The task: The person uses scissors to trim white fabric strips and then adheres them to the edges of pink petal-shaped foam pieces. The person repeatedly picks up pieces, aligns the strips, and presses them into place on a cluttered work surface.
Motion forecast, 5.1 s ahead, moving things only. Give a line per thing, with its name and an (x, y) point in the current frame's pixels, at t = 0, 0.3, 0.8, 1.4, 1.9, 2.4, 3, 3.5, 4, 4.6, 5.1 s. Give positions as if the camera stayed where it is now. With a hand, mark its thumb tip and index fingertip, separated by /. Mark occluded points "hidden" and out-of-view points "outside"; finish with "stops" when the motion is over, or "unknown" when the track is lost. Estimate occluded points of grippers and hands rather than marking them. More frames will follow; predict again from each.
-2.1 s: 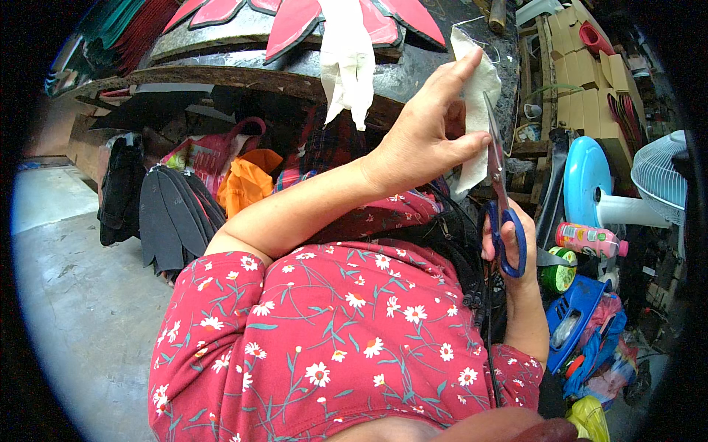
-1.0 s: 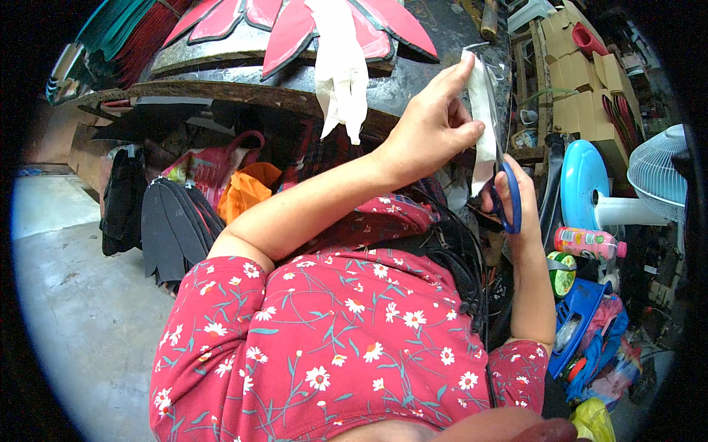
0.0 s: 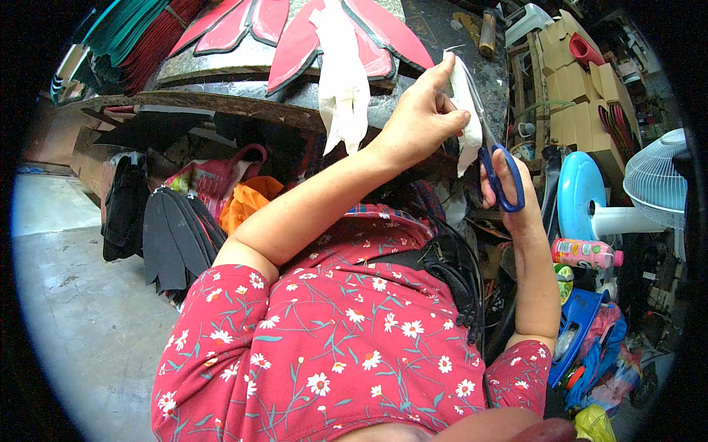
blue-handled scissors: (490, 141) (500, 137) (487, 179) (491, 199) (518, 186) (523, 167) (543, 74) (507, 63) (498, 59) (496, 60) (465, 40)
white fabric strip: (467, 114) (452, 115) (427, 132) (412, 205) (345, 92) hidden hidden hidden hidden hidden hidden
triangular white fabric offcut: hidden (472, 114) (472, 114) (472, 114) (472, 114) (472, 114) (418, 43) outside outside hidden hidden
left hand: (470, 117)/(446, 58) (457, 89)/(447, 56) (457, 111)/(439, 70) (462, 158)/(476, 163) (358, 42)/outside (460, 116)/(452, 102) (488, 133)/(496, 118) outside outside outside (141, 42)/(135, 26)
right hand: (499, 146)/(480, 171) (516, 142)/(486, 167) (481, 206)/(482, 202) (482, 214)/(485, 220) (514, 210)/(506, 213) (520, 189)/(513, 190) (540, 86)/(527, 95) (496, 78)/(502, 83) (490, 81)/(501, 86) (492, 71)/(498, 74) (467, 52)/(480, 39)

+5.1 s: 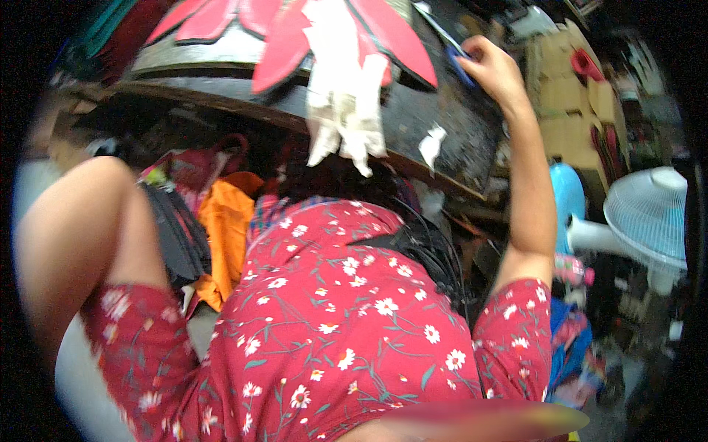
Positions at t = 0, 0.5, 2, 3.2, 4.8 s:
small white fabric scrap: (431, 145) (431, 145) (431, 145) (436, 10) hidden
left hand: (134, 23)/(130, 5) (117, 76)/(114, 55) unknown
right hand: (453, 59)/(466, 47) (443, 55)/(465, 35) (427, 136)/(430, 102) outside (372, 67)/(386, 6)

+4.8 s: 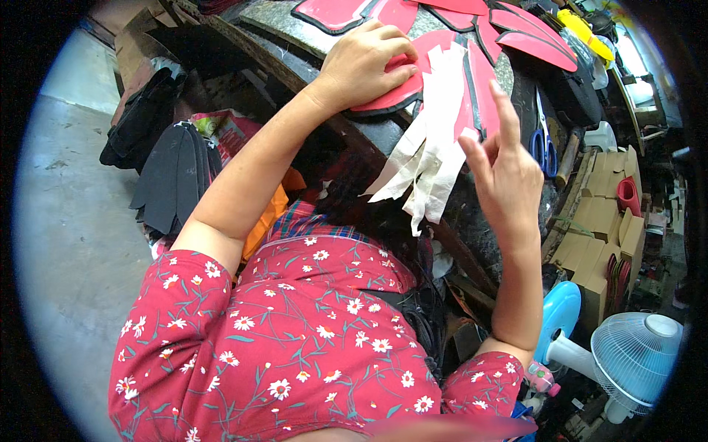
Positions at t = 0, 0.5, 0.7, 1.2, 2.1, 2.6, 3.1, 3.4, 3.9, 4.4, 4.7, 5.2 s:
pink three-petal foam piece: (437, 86) (437, 86) (437, 86) (437, 86) (447, 96) (438, 135) (449, 135) (451, 131) stops
bunch of white fabric strips: (431, 141) (431, 141) (431, 141) (440, 158) (568, 123) (560, 118) (560, 118) (551, 112) (558, 117) stops
white fabric strip: hidden hidden hidden hidden hidden hidden hidden hidden (533, 176) (522, 190) stops
white fabric strip: hidden hidden hidden hidden hidden hidden hidden hidden (551, 168) (542, 189) (546, 198) (551, 206)
white fabric strip: hidden hidden hidden hidden hidden hidden hidden hidden (533, 206) (548, 230) (559, 246) (577, 247)
left hand: (412, 69)/(409, 56) (416, 68)/(413, 55) (413, 66)/(411, 54) (413, 66)/(409, 56) (407, 66)/(408, 52) (410, 123)/(422, 93) (448, 108)/(447, 81) (445, 99)/(444, 76) (488, 192)/(517, 180) (482, 242)/(485, 236) (478, 270)/(502, 247) (484, 254)/(508, 245)
right hand: (464, 138)/(501, 88) (468, 197)/(437, 150) (457, 169)/(420, 139) (444, 159)/(435, 109) (523, 126)/(541, 96) (475, 202)/(503, 161) (557, 119)/(577, 106) (546, 112)/(567, 93) (540, 204)/(564, 182) (542, 248)/(567, 230) (565, 263)/(586, 241) (586, 270)/(611, 251)

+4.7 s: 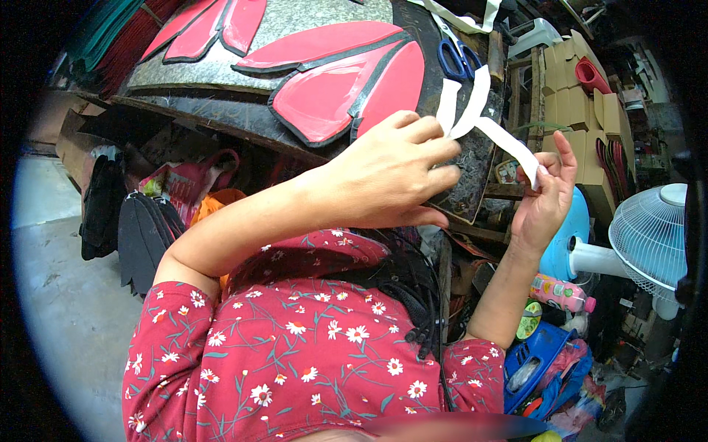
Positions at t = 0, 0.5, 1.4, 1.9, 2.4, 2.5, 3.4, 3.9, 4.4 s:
white fabric strip: (447, 108) (446, 109) (455, 125) (419, 89) (384, 82) (386, 87) (397, 127) (403, 43) (328, 63)
white fabric strip: (475, 102) (479, 106) (486, 97) (457, 119) (429, 124) stops
white fabric strip: (511, 146) (529, 137) (477, 152) (478, 141) (429, 157) stops
left hand: (435, 211)/(450, 175) (438, 192)/(459, 171) (441, 130)/(455, 106) (403, 81)/(413, 48) (399, 77)/(405, 45) (438, 147)/(444, 121) (361, 131)/(364, 115) (318, 106)/(310, 85) (311, 116)/(301, 93)
right hand: (540, 165)/(554, 132) (565, 163)/(586, 130) (468, 143)/(484, 105) (461, 154)/(479, 108) (483, 161)/(499, 102) (475, 152)/(483, 90) (396, 129)/(424, 41) (415, 44)/outside (349, 53)/(336, 30)

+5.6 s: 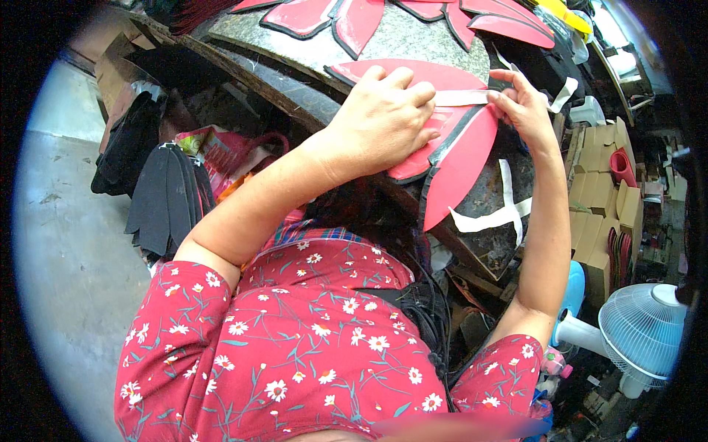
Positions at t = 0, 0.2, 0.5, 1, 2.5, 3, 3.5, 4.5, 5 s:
blue-handled scissors: (528, 128) (528, 128) (528, 128) (528, 128) (522, 123) (528, 134) (524, 147) (512, 136) (518, 130)
pink three-petal foam piece: (435, 124) (435, 124) (435, 124) (435, 124) (418, 131) stops
white fabric strip: (451, 98) (453, 98) (452, 97) (453, 97) (478, 86) (469, 83) stops
left hand: (430, 134)/(430, 103) (432, 138)/(429, 106) (435, 138)/(429, 105) (435, 137)/(427, 105) (463, 108)/(465, 88) (454, 95)/(459, 78) (455, 100)/(448, 79) (453, 98)/(450, 77) (453, 94)/(450, 71)
right hand: (488, 94)/(489, 75) (486, 90)/(486, 69) (483, 91)/(484, 63) (453, 138)/(456, 93) (518, 138)/(536, 134) (533, 154)/(530, 154) (515, 170)/(536, 168) (509, 157)/(526, 156) (519, 141)/(538, 131)

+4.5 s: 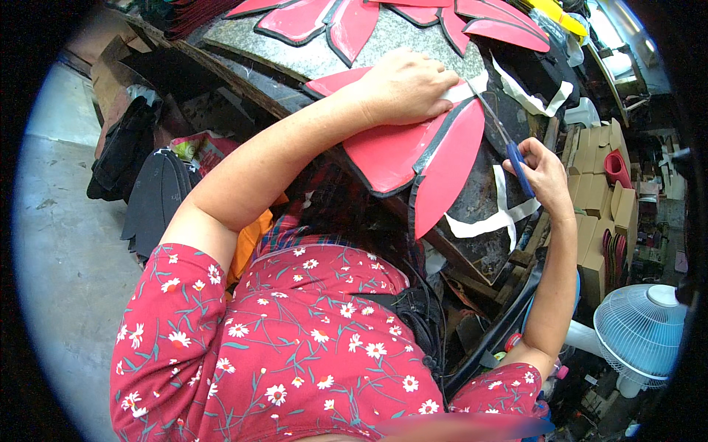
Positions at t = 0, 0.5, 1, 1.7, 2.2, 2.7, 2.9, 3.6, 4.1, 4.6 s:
blue-handled scissors: (507, 141) (514, 139) (503, 166) stops
pink three-petal foam piece: (412, 139) (410, 136) (404, 110) stops
white fabric strip: (460, 91) (461, 92) (413, 85) stops
white fabric strip: (503, 206) (503, 206) (503, 206) (537, 209) (472, 222) (483, 163) (477, 143) (433, 126) (447, 114) (434, 125)
white fabric strip: (491, 223) (491, 223) (491, 223) (505, 228) (479, 235) stops
left hand: (449, 105)/(445, 83) (449, 101)/(445, 77) (465, 162)/(494, 134) (470, 240)/(482, 223) (508, 214)/(493, 238) (418, 166)/(425, 134) (387, 155)/(398, 125) (398, 146)/(403, 128) (392, 133)/(403, 112) (390, 134)/(402, 112)
right hand: (504, 162)/(521, 162) (513, 146)/(533, 135) (526, 226)/(547, 191) (563, 218)/(578, 189) (490, 238)/(562, 197) (519, 167)/(536, 118) (503, 135)/(508, 74) (452, 114)/(427, 72) (477, 91)/(455, 56) (445, 115)/(424, 78)

